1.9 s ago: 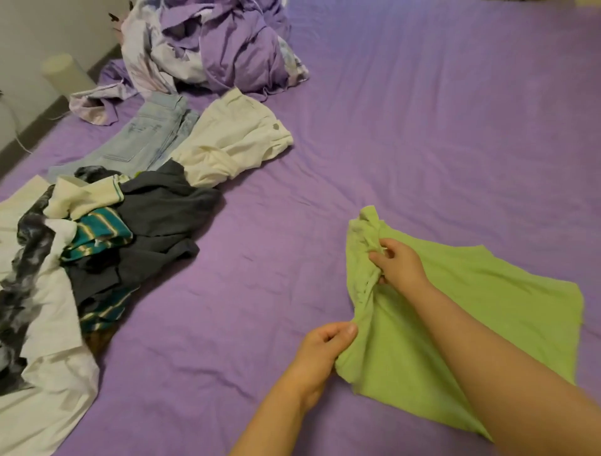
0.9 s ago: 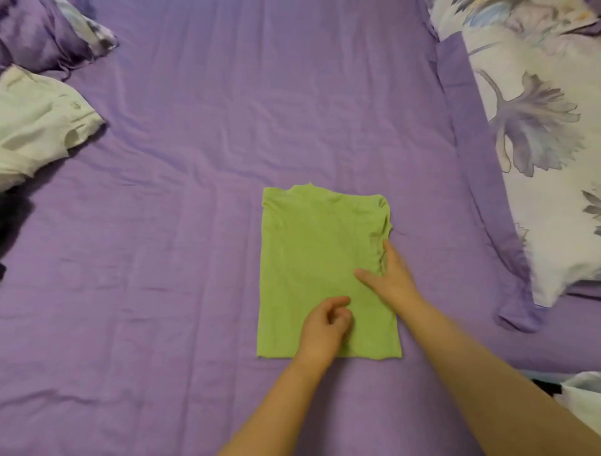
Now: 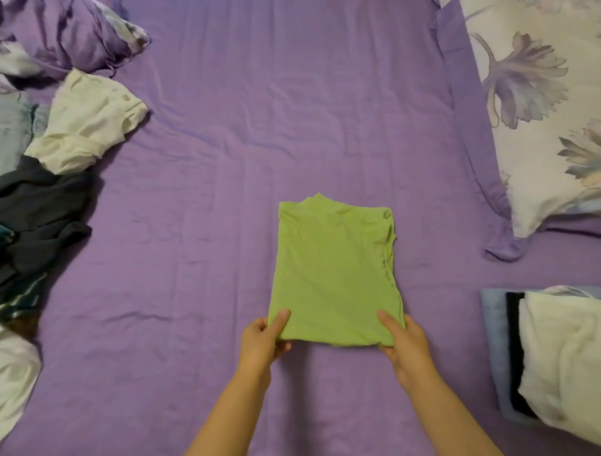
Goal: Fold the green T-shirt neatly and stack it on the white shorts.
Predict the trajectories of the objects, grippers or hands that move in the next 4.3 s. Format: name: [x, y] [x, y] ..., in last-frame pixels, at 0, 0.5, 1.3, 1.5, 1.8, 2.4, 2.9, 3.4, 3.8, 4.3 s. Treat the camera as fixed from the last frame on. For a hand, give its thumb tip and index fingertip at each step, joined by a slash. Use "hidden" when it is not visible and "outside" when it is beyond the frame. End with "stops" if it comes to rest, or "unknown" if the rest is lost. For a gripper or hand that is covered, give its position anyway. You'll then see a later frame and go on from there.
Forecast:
green T-shirt: [335, 275] [333, 286] [329, 259] [327, 261] [334, 264] [348, 293] [498, 322] outside outside outside
left hand: [289, 314]/[281, 325] [280, 314]/[282, 314] [311, 270]/[317, 258] [317, 270]/[313, 245] [309, 258]/[291, 233] [304, 266]/[304, 273] [432, 281]/[432, 288] outside outside [577, 370]/[555, 329]
right hand: [376, 315]/[377, 311] [385, 321]/[385, 314] [323, 275]/[326, 253] [330, 260]/[336, 240] [366, 249]/[385, 230] [388, 283]/[396, 291] [600, 307]/outside outside outside outside

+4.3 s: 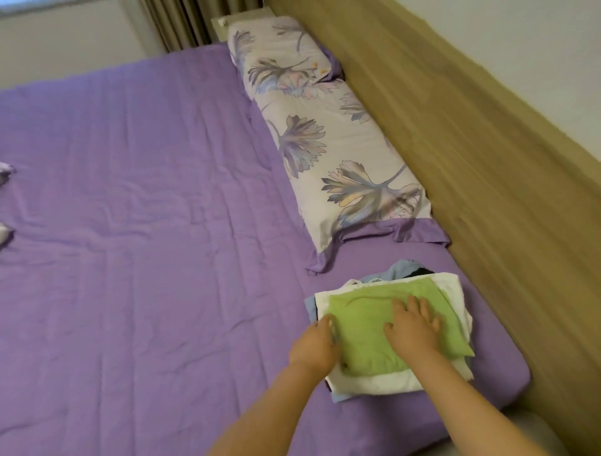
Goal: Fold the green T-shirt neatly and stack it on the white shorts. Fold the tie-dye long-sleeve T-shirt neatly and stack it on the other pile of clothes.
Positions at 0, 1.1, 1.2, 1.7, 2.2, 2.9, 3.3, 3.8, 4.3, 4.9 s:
left hand: [336, 340]/[328, 315] outside outside outside outside outside outside outside outside unknown
right hand: [386, 320]/[395, 295] outside outside outside outside outside outside outside outside unknown

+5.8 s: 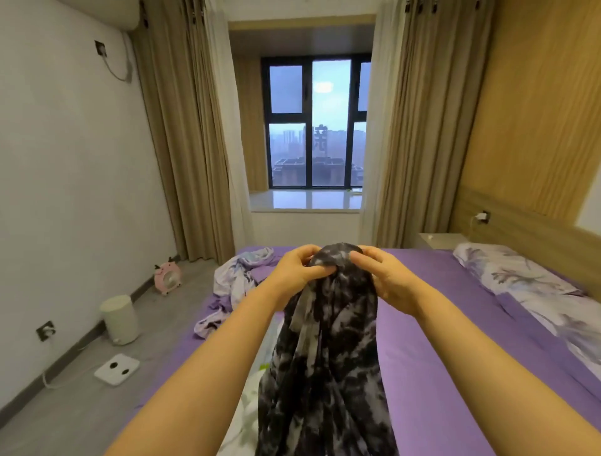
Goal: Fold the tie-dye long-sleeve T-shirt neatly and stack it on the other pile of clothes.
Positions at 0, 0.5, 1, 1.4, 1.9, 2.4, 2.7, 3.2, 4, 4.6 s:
black and gray tie-dye long-sleeve T-shirt: [327, 362] [354, 404] [484, 428] outside outside outside outside outside [469, 411] [469, 415]
left hand: [334, 268]/[333, 259] [347, 320]/[327, 322] [414, 318]/[397, 314] [500, 350]/[490, 333] [499, 366]/[512, 377] [467, 390]/[453, 394] [440, 413]/[438, 418] [425, 408]/[425, 410] [405, 351]/[402, 353] [482, 395]/[482, 388]
right hand: [345, 256]/[339, 256] [412, 277]/[398, 277] [597, 287]/[572, 276] outside outside [587, 408]/[587, 417] [552, 418]/[553, 424] [517, 417]/[519, 422] [481, 360]/[481, 362] [511, 406]/[514, 403]

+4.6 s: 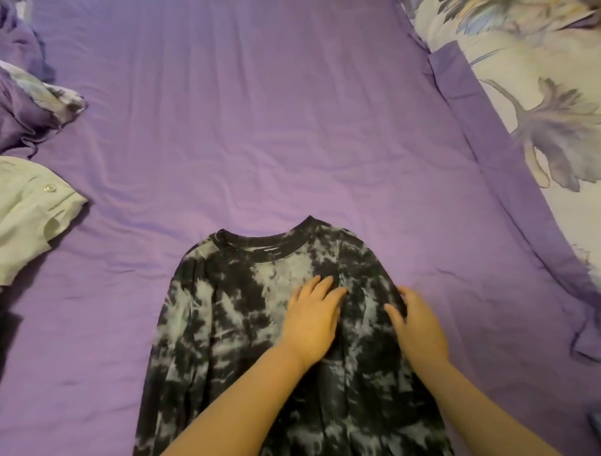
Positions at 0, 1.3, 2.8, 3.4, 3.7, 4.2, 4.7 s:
black and gray tie-dye long-sleeve T-shirt: [286, 376] [298, 393] [312, 356] [302, 364] [295, 377] [306, 384] [316, 400]
left hand: [337, 301]/[343, 280] [428, 333]/[432, 320] [343, 226]/[338, 226] [388, 285]/[374, 244] [411, 333]/[391, 291] [457, 400]/[466, 384] [468, 405]/[470, 381]
right hand: [387, 301]/[395, 287] [501, 399]/[509, 404] [366, 288]/[371, 256] [431, 310]/[427, 307] [484, 376]/[475, 370] [529, 455]/[550, 432] outside/[586, 455]

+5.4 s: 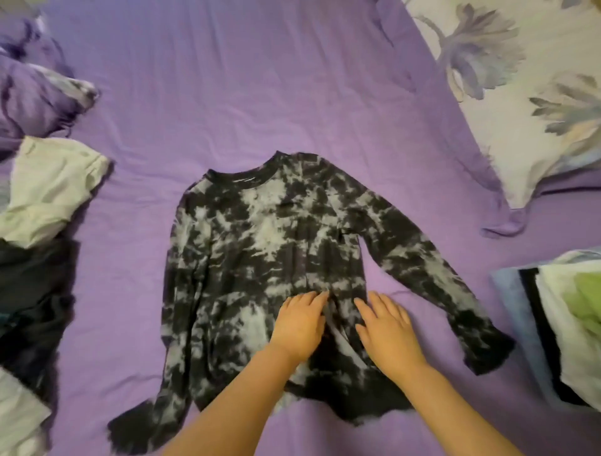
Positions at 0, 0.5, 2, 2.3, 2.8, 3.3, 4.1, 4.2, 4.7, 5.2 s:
black and gray tie-dye long-sleeve T-shirt: [277, 282] [277, 282] [249, 252] [247, 257] [213, 264] [203, 278] [250, 282] [248, 286] [244, 305] [245, 314]
left hand: [324, 310]/[326, 284] [193, 341]/[194, 321] [129, 258]/[128, 263] [133, 278]/[127, 292] [98, 367]/[84, 378] [72, 401]/[65, 389] [213, 395]/[213, 391] [198, 395]/[197, 391] [158, 414]/[180, 404] [154, 435]/[183, 420]
right hand: [356, 320]/[355, 292] [228, 330]/[223, 304] [166, 194]/[167, 191] [164, 258]/[159, 237] [121, 319]/[124, 293] [122, 353]/[114, 333] [245, 377]/[249, 347] [242, 381]/[246, 350] [226, 435]/[222, 388] [201, 447]/[205, 421]

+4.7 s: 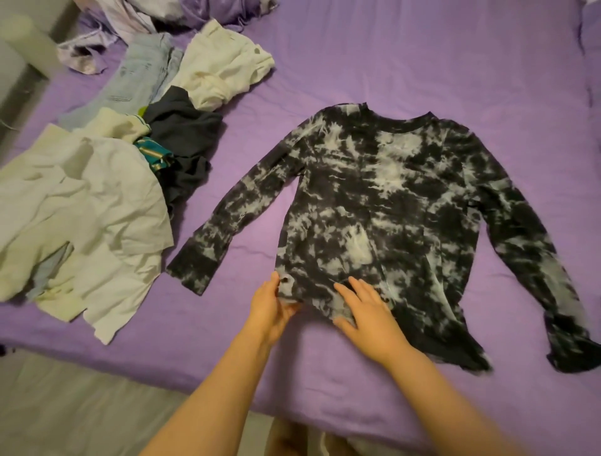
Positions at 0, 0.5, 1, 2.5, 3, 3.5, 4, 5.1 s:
black and gray tie-dye long-sleeve T-shirt: [380, 221] [382, 222] [383, 224] [362, 249] [360, 245] [357, 250] stops
left hand: [279, 275]/[296, 276] [278, 287]/[300, 287] [291, 299]/[302, 314] [337, 333]/[339, 324] [404, 335]/[400, 321] [430, 345]/[428, 322] [428, 339]/[427, 319] [413, 233]/[416, 214]
right hand: [334, 312]/[336, 278] [312, 311]/[314, 296] [286, 323]/[281, 315] [428, 340]/[433, 329] [488, 351]/[485, 352] [488, 373]/[499, 373] [463, 360]/[467, 331] [436, 233]/[445, 212]

